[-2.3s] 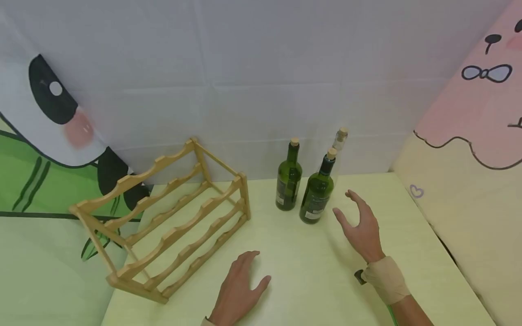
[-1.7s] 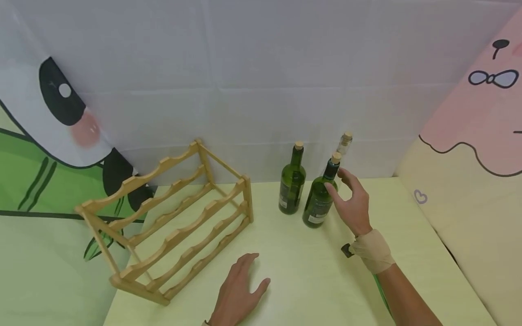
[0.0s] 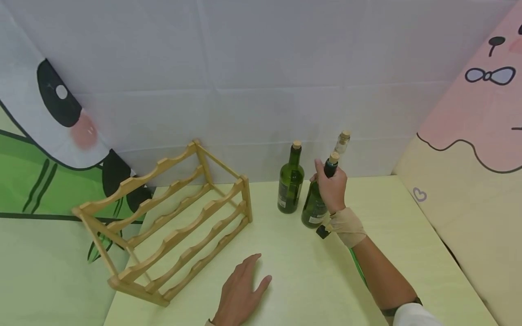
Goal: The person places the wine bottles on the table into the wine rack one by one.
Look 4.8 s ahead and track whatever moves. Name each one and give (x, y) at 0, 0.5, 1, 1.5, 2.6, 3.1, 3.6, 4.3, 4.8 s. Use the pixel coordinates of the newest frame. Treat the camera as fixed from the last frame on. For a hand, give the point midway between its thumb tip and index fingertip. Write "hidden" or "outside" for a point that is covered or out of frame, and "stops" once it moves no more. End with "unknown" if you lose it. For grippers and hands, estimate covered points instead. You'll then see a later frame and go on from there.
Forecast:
green wine bottle with dark label: (319, 197) (319, 197) (322, 198) (320, 202) (320, 210) (317, 217) (312, 227) (306, 235) (305, 238)
left hand: (257, 264) (256, 264) (258, 264) (255, 263) (257, 264) (259, 265) (262, 266) (269, 264) (271, 263)
right hand: (309, 168) (309, 168) (317, 170) (321, 173) (327, 179) (327, 185) (324, 193) (320, 199) (321, 202)

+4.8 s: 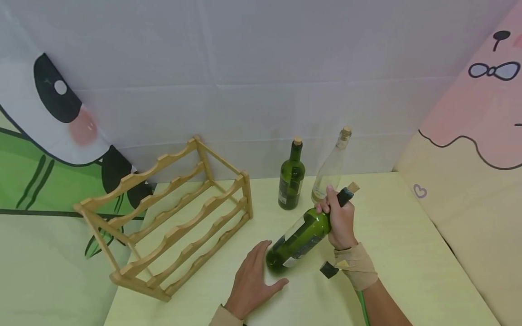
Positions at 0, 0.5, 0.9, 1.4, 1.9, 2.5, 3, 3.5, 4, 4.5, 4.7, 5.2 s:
green wine bottle with dark label: (305, 235) (304, 237) (303, 241) (302, 243) (301, 245) (299, 245) stops
right hand: (322, 198) (322, 200) (320, 202) (319, 205) (318, 207) stops

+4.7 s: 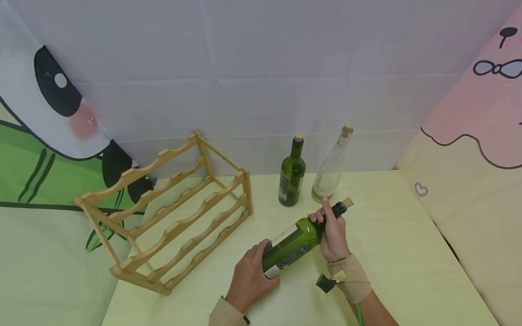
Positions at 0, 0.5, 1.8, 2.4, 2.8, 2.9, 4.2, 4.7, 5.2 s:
green wine bottle with dark label: (297, 242) (296, 242) (293, 241) (292, 242) (290, 243) (290, 243) (287, 241) stops
left hand: (266, 256) (265, 255) (262, 255) (259, 255) (258, 255) (258, 256) (253, 252) stops
right hand: (316, 207) (315, 206) (309, 207) (319, 205) (327, 204) (329, 201) (325, 199) (323, 205) (323, 208)

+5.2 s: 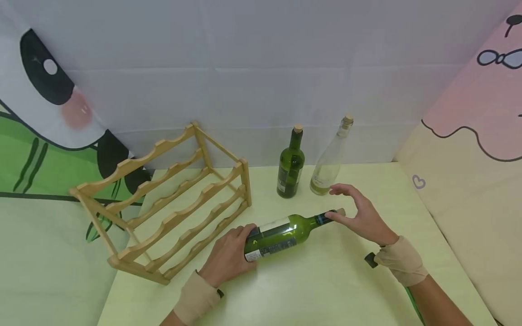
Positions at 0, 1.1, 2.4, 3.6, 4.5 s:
right hand: (322, 201) (314, 211) (308, 223) (306, 237) (306, 240)

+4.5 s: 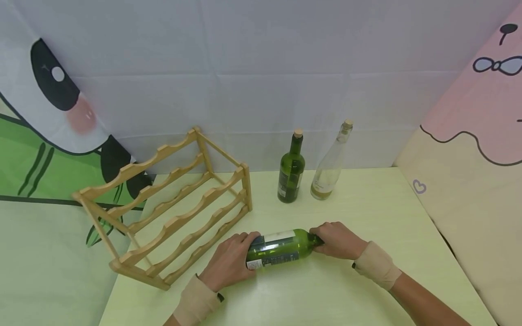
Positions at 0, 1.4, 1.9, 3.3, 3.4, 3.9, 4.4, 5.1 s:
left hand: (250, 251) (252, 254) (252, 254) (256, 244) (249, 239) (195, 228) (118, 220) (81, 213)

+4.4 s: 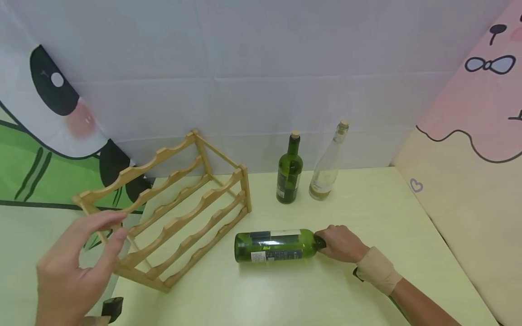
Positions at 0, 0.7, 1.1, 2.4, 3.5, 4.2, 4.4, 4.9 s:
green wine bottle with dark label: (282, 245) (284, 243) (284, 241) (285, 237) (275, 224) (269, 216) (267, 214) (264, 214)
left hand: (119, 221) (81, 216) (67, 223) (90, 204) (87, 209) stops
right hand: (311, 246) (313, 245) (314, 244) (315, 242) (303, 236) (295, 232) (292, 231) (289, 231)

